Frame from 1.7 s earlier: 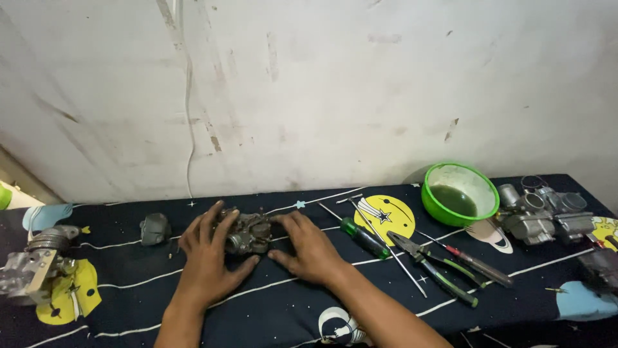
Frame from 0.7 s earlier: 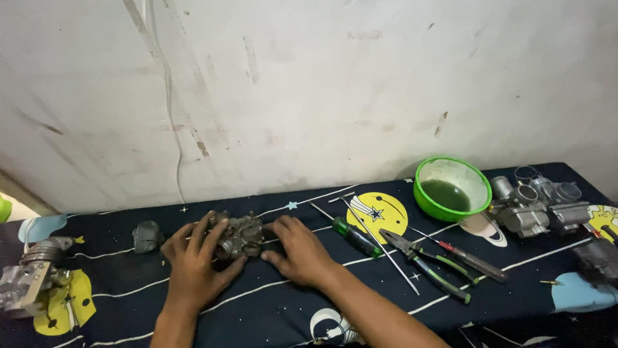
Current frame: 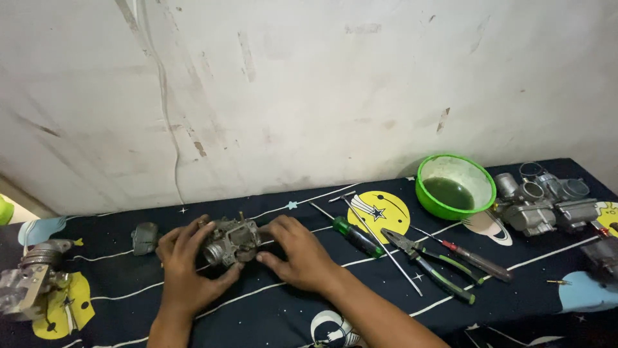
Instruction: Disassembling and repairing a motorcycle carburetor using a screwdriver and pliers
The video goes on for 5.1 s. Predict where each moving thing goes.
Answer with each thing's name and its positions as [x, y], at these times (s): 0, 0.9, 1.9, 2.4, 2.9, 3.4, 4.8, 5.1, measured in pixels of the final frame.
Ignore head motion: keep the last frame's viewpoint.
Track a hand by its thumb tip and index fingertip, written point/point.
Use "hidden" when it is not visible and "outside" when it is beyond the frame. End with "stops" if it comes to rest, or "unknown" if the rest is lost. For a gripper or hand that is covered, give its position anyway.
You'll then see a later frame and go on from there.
dirty gray metal carburetor body: [231, 243] [234, 244] [231, 250] [234, 256] [228, 249] [233, 252] stops
green and black handled screwdriver: [351, 233] [351, 233] [351, 233] [345, 230] [311, 262] [304, 276] [302, 266] [303, 266]
left hand: [237, 264]/[213, 225] [241, 267]/[219, 233] [250, 272]/[214, 221] [251, 275]/[223, 233] [240, 265]/[218, 230] [240, 271]/[221, 232] [241, 268]/[228, 233] [246, 269]/[230, 234]
right hand: [259, 257]/[257, 233] [269, 253]/[262, 234] [258, 263]/[258, 242] [338, 241]/[348, 215] [311, 271]/[312, 250] [304, 285]/[301, 265] [297, 275]/[318, 275] [297, 278]/[308, 268]

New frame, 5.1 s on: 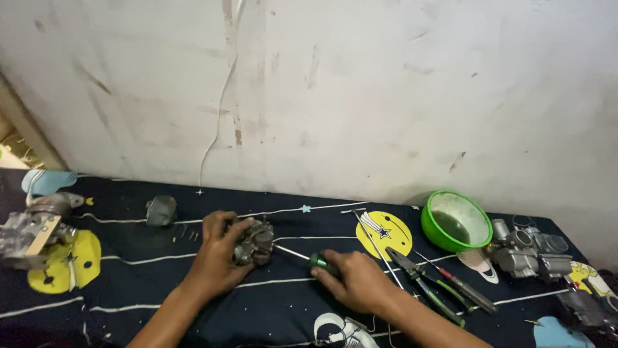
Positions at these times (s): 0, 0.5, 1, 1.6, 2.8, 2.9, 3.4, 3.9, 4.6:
left hand: [258, 258]/[253, 221] [257, 258]/[255, 220] [261, 257]/[253, 219] [257, 258]/[249, 217] [269, 273]/[256, 222] [272, 275]/[257, 223] [255, 239]/[249, 227] [250, 236]/[245, 226] [248, 236]/[244, 227]
right hand: [313, 273]/[321, 267] [313, 268]/[332, 275] [314, 270]/[322, 247] [321, 266]/[323, 255] [333, 258]/[343, 277] [333, 257]/[339, 274] [327, 266]/[327, 267] [321, 281]/[327, 261] [315, 281]/[325, 261]

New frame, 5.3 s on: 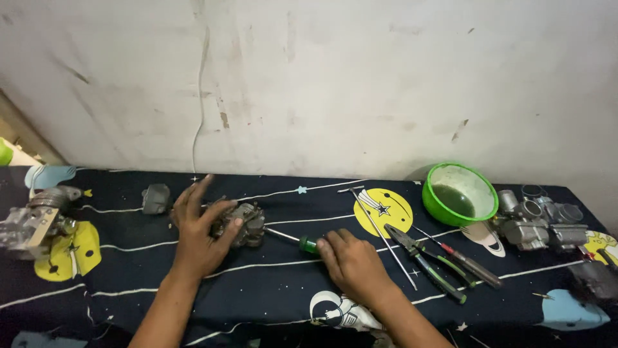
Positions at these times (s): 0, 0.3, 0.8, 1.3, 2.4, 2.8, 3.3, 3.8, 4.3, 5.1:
left hand: [238, 219]/[236, 204] [238, 222]/[227, 193] stops
right hand: [319, 246]/[328, 251] [319, 248]/[323, 243] [316, 264]/[325, 229] [311, 265]/[321, 237] [311, 262]/[319, 236] [316, 256]/[323, 237] [314, 265]/[323, 238] [314, 258]/[324, 237] [313, 265]/[320, 235] [311, 265]/[320, 236]

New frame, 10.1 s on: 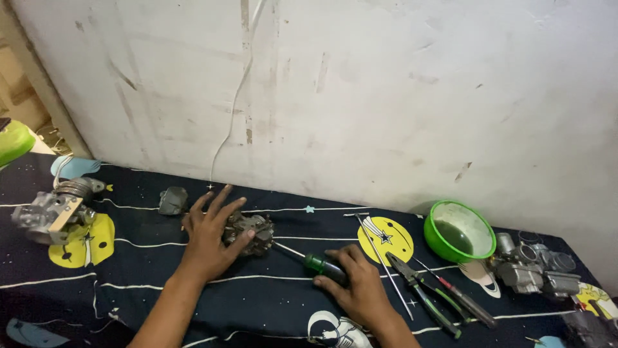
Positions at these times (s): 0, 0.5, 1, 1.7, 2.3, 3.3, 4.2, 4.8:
right hand: [316, 282]/[325, 252] [315, 281]/[321, 257] [316, 279]/[324, 253] [314, 272]/[324, 255] [315, 278]/[319, 254] [317, 268]/[321, 257] [307, 278]/[320, 251] [313, 278]/[318, 256]

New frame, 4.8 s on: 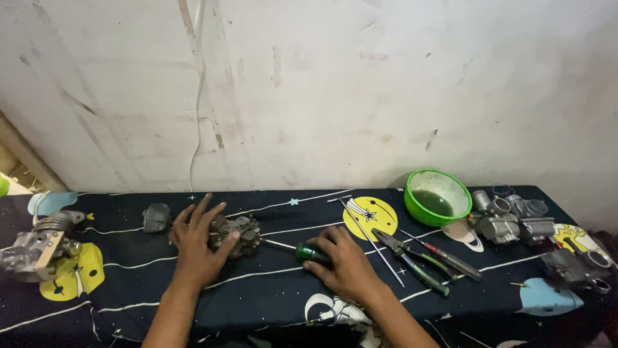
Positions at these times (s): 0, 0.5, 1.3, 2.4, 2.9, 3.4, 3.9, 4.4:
green and black handled screwdriver: [311, 254] [322, 253] [381, 266] [399, 267] [404, 271] stops
left hand: [237, 237]/[225, 206] [236, 237]/[224, 207] [351, 261]/[350, 239] [357, 263]/[356, 241] [318, 257]/[316, 233] [253, 260]/[235, 217] stops
right hand: [305, 265]/[306, 244] [314, 263]/[323, 247] [372, 272]/[388, 262] [391, 273]/[408, 260] [332, 273]/[344, 256] [271, 255]/[277, 244] [262, 247]/[269, 236] [260, 243]/[265, 235]

